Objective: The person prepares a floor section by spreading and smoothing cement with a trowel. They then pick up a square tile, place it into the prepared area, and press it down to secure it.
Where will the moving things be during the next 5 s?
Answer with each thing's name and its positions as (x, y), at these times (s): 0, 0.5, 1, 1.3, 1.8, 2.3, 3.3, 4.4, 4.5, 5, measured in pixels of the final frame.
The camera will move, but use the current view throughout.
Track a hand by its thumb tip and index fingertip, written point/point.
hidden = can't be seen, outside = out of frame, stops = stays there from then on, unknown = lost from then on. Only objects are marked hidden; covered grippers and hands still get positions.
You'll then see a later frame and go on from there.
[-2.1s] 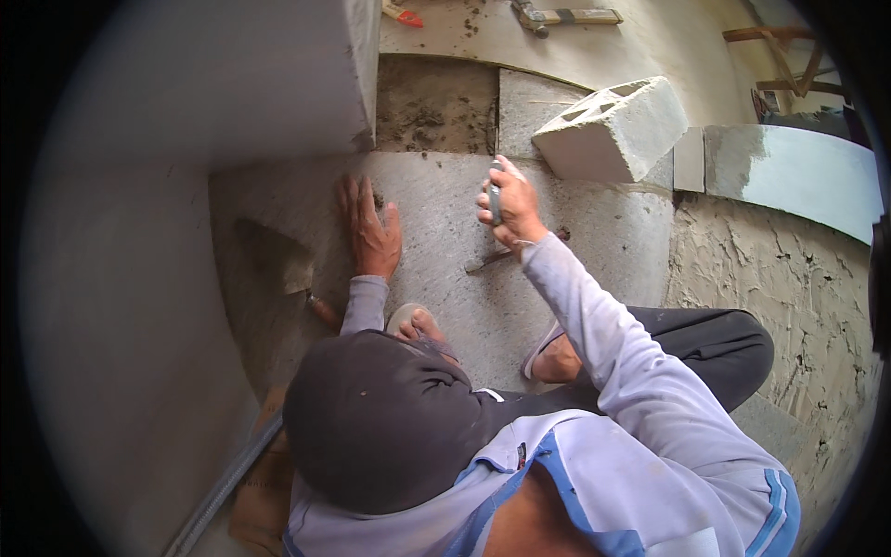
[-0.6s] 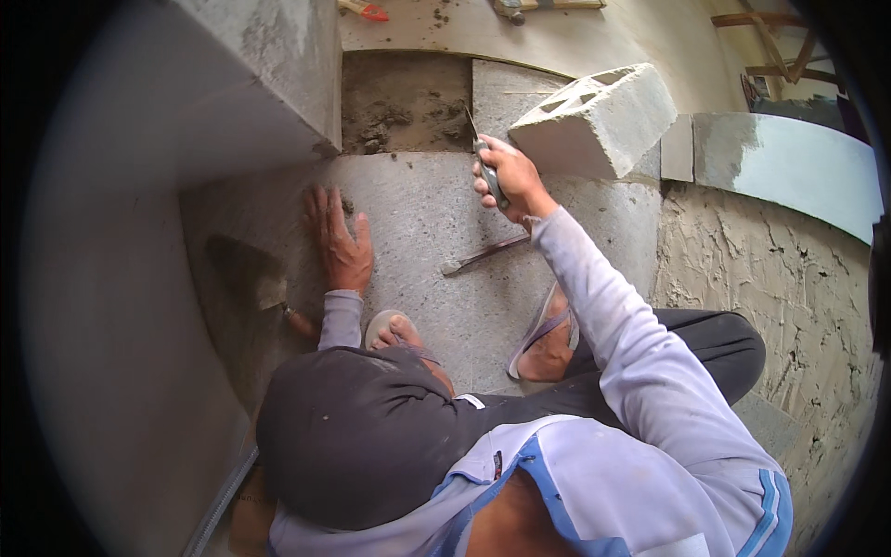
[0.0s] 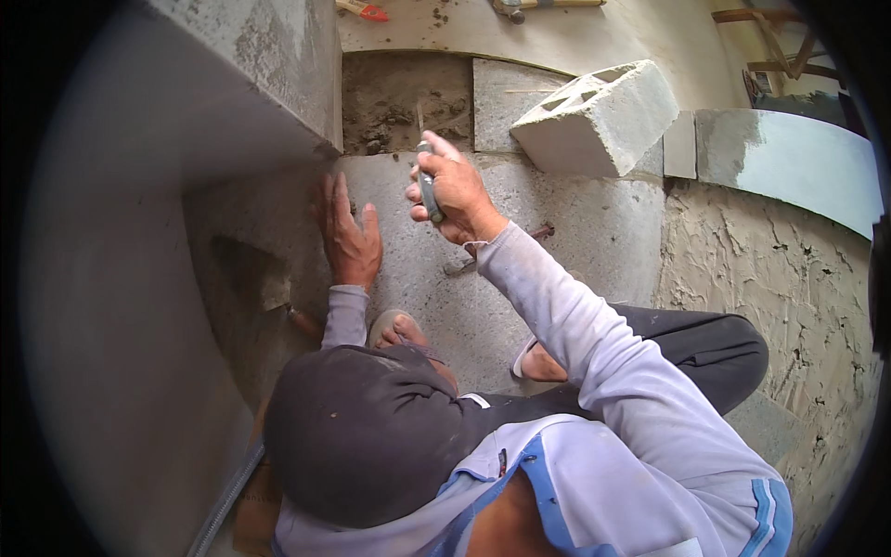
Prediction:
putty knife with green and black handle: (423, 153) (455, 135) (458, 147) (421, 146) (429, 127) (427, 102) (428, 97) (390, 121) (384, 123) (407, 122)
left hand: (369, 208)/(339, 175) (399, 223)/(343, 194) (404, 160)/(359, 123) (397, 158)/(358, 119) (421, 119)/(385, 84) (414, 229)/(367, 197) (383, 217)/(335, 190) (384, 210)/(342, 181) (376, 213)/(333, 184) (355, 225)/(317, 200)
right hand: (427, 158)/(436, 137) (462, 160)/(463, 128) (477, 172)/(453, 146) (444, 169)/(414, 142) (445, 138)/(423, 117) (432, 124)/(432, 109) (443, 115)/(424, 100) (406, 114)/(374, 116) (398, 114)/(369, 117) (436, 134)/(402, 112)

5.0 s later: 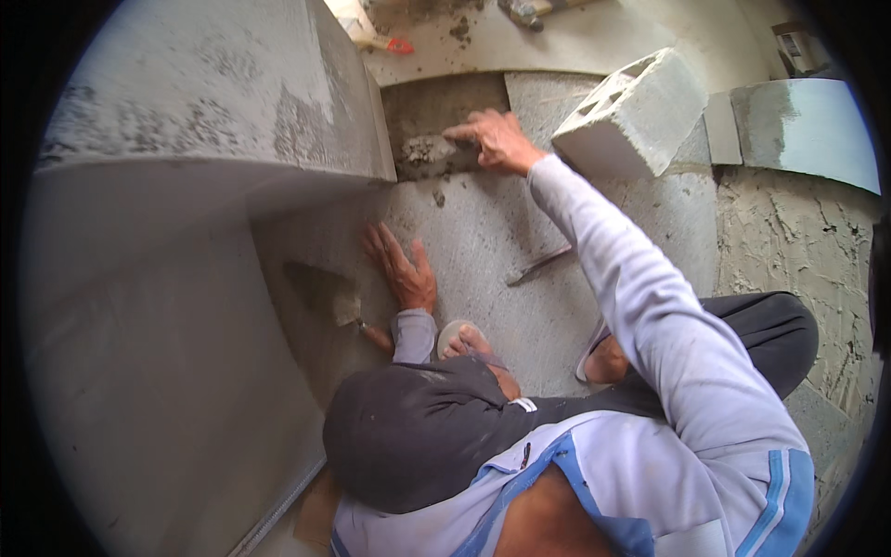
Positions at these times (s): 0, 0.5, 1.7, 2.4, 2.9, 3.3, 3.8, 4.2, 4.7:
putty knife with green and black handle: (454, 142) (462, 91) (507, 158) (462, 143) (432, 146) (444, 145) (469, 73) (487, 132) (474, 158)
left hand: (418, 243)/(380, 223) (419, 243)/(384, 225) (477, 242)/(442, 209) unknown
right hand: (483, 151)/(448, 134) (476, 100)/(469, 94) (518, 164)/(513, 160) (470, 136)/(443, 138) (438, 137)/(415, 146) (473, 142)/(436, 133) (481, 80)/(472, 74) (491, 152)/(487, 139) (479, 168)/(474, 160)

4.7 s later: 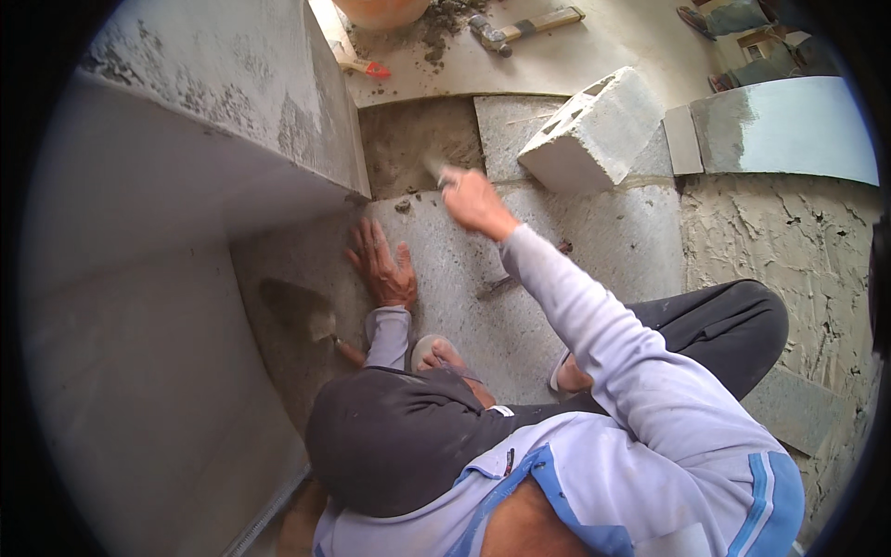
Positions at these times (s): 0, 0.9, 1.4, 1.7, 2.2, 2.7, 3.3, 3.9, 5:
putty knife with green and black handle: (444, 178) (423, 174) (459, 176) (430, 179) (475, 195) (452, 230) (490, 122) (490, 140) (472, 131)
left hand: (402, 244)/(374, 222) (407, 247)/(377, 221) (429, 239)/(397, 211) (430, 239)/(397, 211) (418, 236)/(383, 208) (440, 236)/(408, 200) (459, 272)/(438, 240) (466, 274)/(445, 247) (467, 275)/(450, 248)
right hand: (449, 187)/(444, 180) (443, 182)/(433, 176) (484, 183)/(459, 165) (455, 178)/(422, 165) (494, 200)/(468, 188) (467, 236)/(445, 219) (495, 124)/(486, 108) (496, 146)/(488, 124) (484, 146)/(470, 129)

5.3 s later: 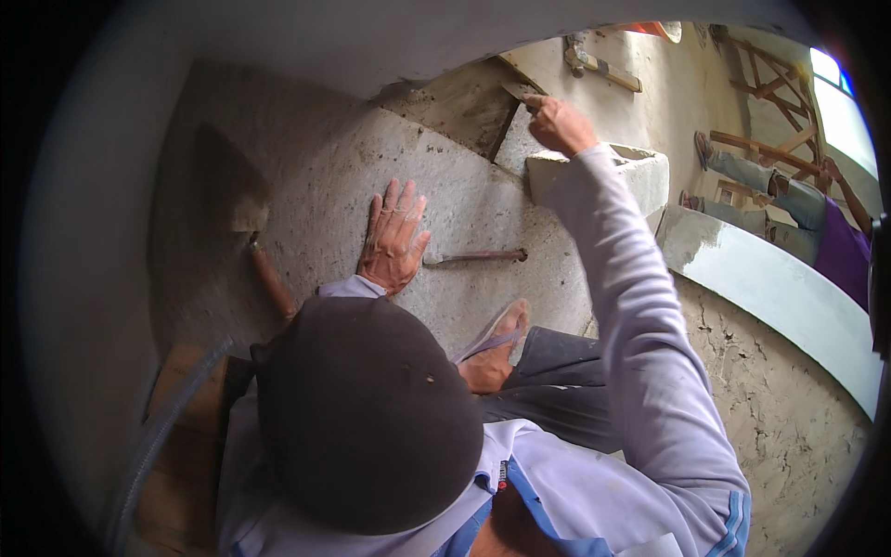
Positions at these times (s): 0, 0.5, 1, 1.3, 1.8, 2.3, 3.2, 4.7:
putty knife with green and black handle: (530, 102) (542, 94) (541, 90) (538, 91) (507, 145) (490, 146) (458, 149) (526, 64)
left hand: (426, 236)/(421, 199) (428, 235)/(424, 199) (428, 234)/(426, 199) (429, 235)/(425, 199) (427, 234)/(424, 198) (425, 231)/(422, 194) (433, 171)/(426, 121) (357, 198)/(346, 148)
right hand: (542, 110)/(528, 97) (560, 91)/(537, 95) (562, 88)/(535, 92) (554, 83)/(536, 93) (534, 146)/(527, 147) (508, 112)/(518, 116) (464, 168)/(457, 145) (512, 81)/(496, 86)

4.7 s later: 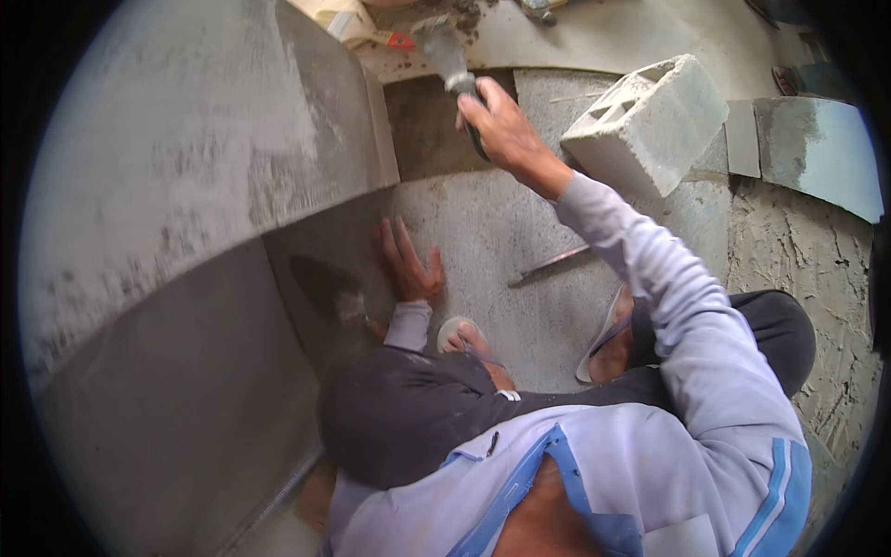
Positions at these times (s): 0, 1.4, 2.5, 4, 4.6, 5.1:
putty knife with green and black handle: (459, 81) (690, 238) stops
square gray speckled tile: hidden hidden hidden hidden (801, 296) (836, 121)
left hand: (435, 248)/(400, 220) (493, 269)/(493, 237) (525, 303)/(542, 257) (530, 313)/(535, 275) (588, 264)/(605, 242) (647, 235)/(639, 214)
right hand: (469, 99)/(470, 105) (660, 309)/(668, 296) (642, 344)/(656, 317) (631, 385)/(641, 379) (809, 335)/(805, 318) unknown

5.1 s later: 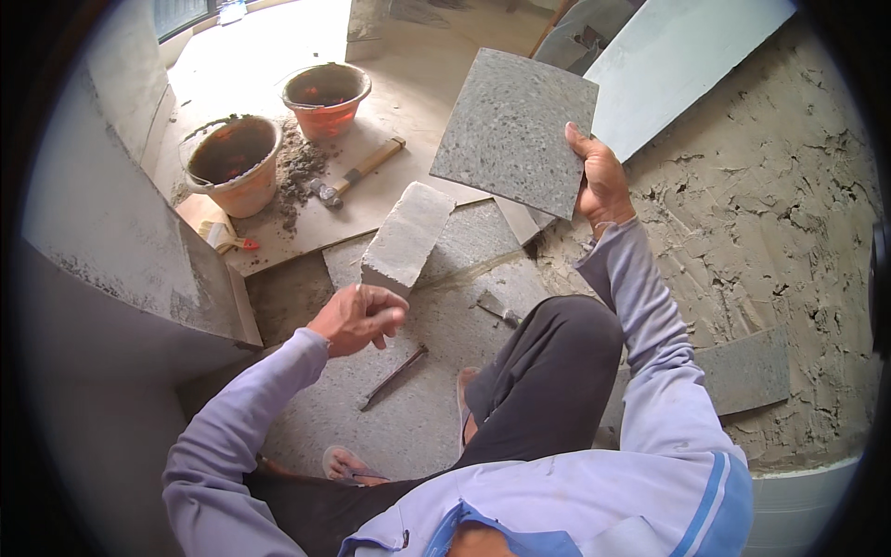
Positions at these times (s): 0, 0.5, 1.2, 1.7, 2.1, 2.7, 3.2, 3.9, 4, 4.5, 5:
square gray speckled tile: (517, 132) (470, 147) (445, 200) (427, 199) (408, 172) (430, 162) (436, 160) (389, 259) (383, 253) (314, 254) (309, 296)
left hand: (396, 314)/(397, 307) (376, 157)/(400, 166) (385, 234)/(403, 206) (388, 257)/(409, 214) (422, 246)/(432, 205) (431, 247)/(450, 236) (438, 280)/(454, 236) (293, 257)/(333, 230) (285, 269)/(328, 232) (318, 290)/(315, 283) (318, 318)/(316, 318)
right hand: (569, 122)/(555, 128) (526, 131)/(508, 133) (506, 167)/(484, 176) (481, 161)/(461, 173) (469, 158)/(461, 156) (495, 153)/(483, 147) (505, 150)/(479, 145) (476, 207)/(455, 213) (471, 203)/(450, 208) (347, 219)/(348, 226) (397, 206)/(373, 203)

